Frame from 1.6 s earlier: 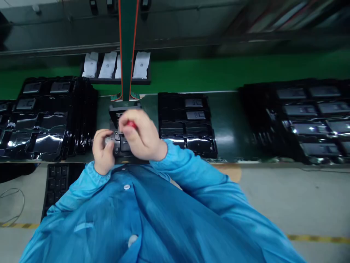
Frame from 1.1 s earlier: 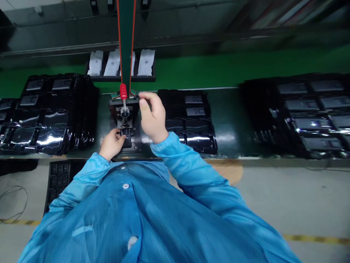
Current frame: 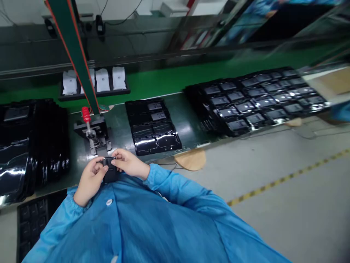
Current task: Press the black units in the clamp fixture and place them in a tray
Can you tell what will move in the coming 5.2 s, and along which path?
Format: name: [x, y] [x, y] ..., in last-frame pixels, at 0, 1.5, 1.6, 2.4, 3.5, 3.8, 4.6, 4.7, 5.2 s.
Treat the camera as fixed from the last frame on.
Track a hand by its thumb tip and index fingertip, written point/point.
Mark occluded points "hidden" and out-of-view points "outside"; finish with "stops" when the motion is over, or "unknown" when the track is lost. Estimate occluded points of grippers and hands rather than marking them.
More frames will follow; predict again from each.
black rectangular unit: [110, 169] [158, 130] stops
black rectangular unit: [16, 113] [16, 113] [16, 113] [22, 113] outside [15, 134] [74, 162] [78, 162] [86, 160]
left hand: [108, 165]/[105, 158] [8, 188]/[14, 185] outside [19, 122]/[23, 112] outside [16, 130]/[16, 134] [14, 126]/[21, 122] [15, 124]/[22, 119] [18, 123]/[24, 124]
right hand: [110, 163]/[113, 159] [162, 131]/[169, 131] [162, 131]/[166, 129] [167, 146]/[168, 146] [115, 163]/[116, 163] [94, 170]/[96, 169] [70, 164]/[75, 160] [74, 164]/[80, 160] [82, 163]/[88, 161]

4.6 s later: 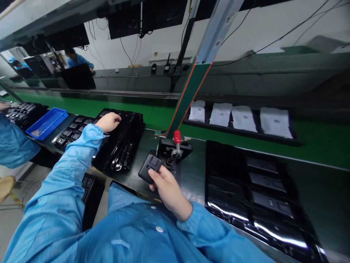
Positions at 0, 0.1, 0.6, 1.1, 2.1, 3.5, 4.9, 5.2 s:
black rectangular unit: [150, 168] [152, 170] [156, 173] [155, 173] [154, 176] [159, 180] [161, 190] [160, 188]
left hand: [119, 122]/[121, 121] [119, 121]/[122, 120] [120, 121]/[120, 123] [118, 116]/[119, 117] [149, 160]/[149, 163] [154, 164]/[149, 165] [153, 174]/[150, 175] [153, 172]/[151, 175]
right hand: [147, 168]/[146, 167] [149, 170]/[148, 169] [154, 174]/[153, 174] [152, 173]/[152, 175] [147, 177]/[146, 176] [151, 182]/[147, 172] [154, 191]/[149, 184] [154, 189]/[151, 185]

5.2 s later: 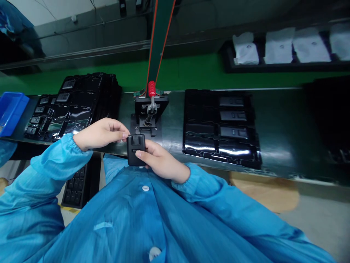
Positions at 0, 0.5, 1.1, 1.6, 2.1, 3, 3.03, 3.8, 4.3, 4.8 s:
black rectangular unit: [136, 150] [141, 150] [147, 150] [145, 150] [143, 150] [135, 153] stops
left hand: [129, 136]/[129, 139] [88, 78]/[90, 78] [92, 84]/[93, 85] [94, 84]/[94, 85] [88, 81]/[88, 82] [139, 137]/[138, 142] [140, 137]/[139, 142] [141, 138]/[142, 142] [137, 136]/[139, 139] [140, 138]/[140, 142]
right hand: [133, 152]/[131, 149] [138, 152]/[139, 152] [145, 149]/[143, 151] [142, 150]/[142, 151] [139, 151]/[138, 149] [133, 156]/[131, 154] stops

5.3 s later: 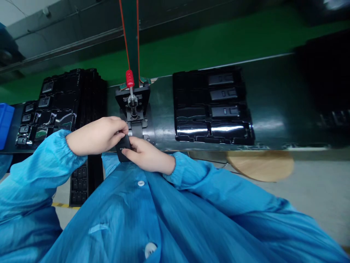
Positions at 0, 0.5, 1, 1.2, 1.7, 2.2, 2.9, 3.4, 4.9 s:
left hand: [122, 134]/[126, 137] [126, 134]/[126, 138] [126, 133]/[126, 136] [126, 133]/[126, 136] [128, 134]/[126, 136] [129, 133]/[124, 135] [129, 134]/[125, 136] [129, 136]/[126, 138] [133, 139]/[131, 141]
right hand: [121, 150]/[121, 149] [121, 150]/[121, 149] [122, 150]/[122, 149] [122, 150]/[122, 149] [121, 150]/[123, 150] [122, 150]/[123, 150] [123, 151]/[123, 151] [123, 151]/[125, 152] [127, 155]/[127, 154]

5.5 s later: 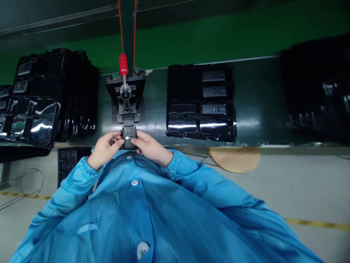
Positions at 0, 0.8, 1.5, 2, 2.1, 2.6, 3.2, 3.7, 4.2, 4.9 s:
red-handled clamp lever: [124, 66] [124, 66] [124, 66] [124, 66] [124, 66] [117, 75] hidden hidden hidden [123, 67]
black rectangular unit: [130, 137] [129, 124] [129, 125] [129, 125] [129, 126] [128, 126] [114, 126] hidden hidden [129, 126]
left hand: [123, 141]/[122, 133] [128, 135]/[125, 134] [127, 135]/[124, 133] [125, 135]/[123, 125] [126, 135]/[126, 125] [125, 135]/[126, 126] [109, 134]/[110, 118] [151, 131]/[142, 132] [111, 123]/[119, 111] [128, 122]/[125, 120]
right hand: [130, 140]/[128, 139] [131, 125]/[137, 132] [130, 127]/[137, 131] [155, 82]/[153, 85] [143, 54]/[147, 49] [105, 40]/[109, 68] [117, 133]/[122, 135] unknown

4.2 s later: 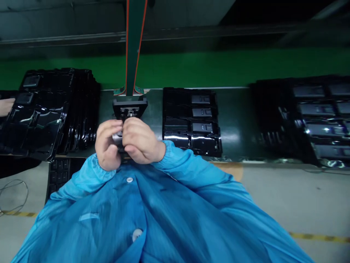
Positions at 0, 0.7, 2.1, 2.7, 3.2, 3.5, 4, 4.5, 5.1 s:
black rectangular unit: hidden [128, 139] [132, 156] [132, 157] [133, 158] [134, 158] [138, 157] [207, 141] [204, 143]
left hand: [118, 140]/[123, 128] [127, 135]/[124, 133] [132, 154]/[128, 145] [133, 154]/[128, 146] [133, 156]/[127, 147] [135, 157]/[128, 148] [137, 156]/[131, 144] [131, 152]/[127, 145] [127, 152]/[122, 147]
right hand: [122, 153]/[122, 147] [154, 106]/[151, 107] [137, 148]/[138, 146] [138, 149]/[139, 147] [138, 151]/[139, 148] [138, 152]/[140, 148] [144, 151]/[143, 147] [215, 141]/[222, 145] [216, 149]/[216, 146]

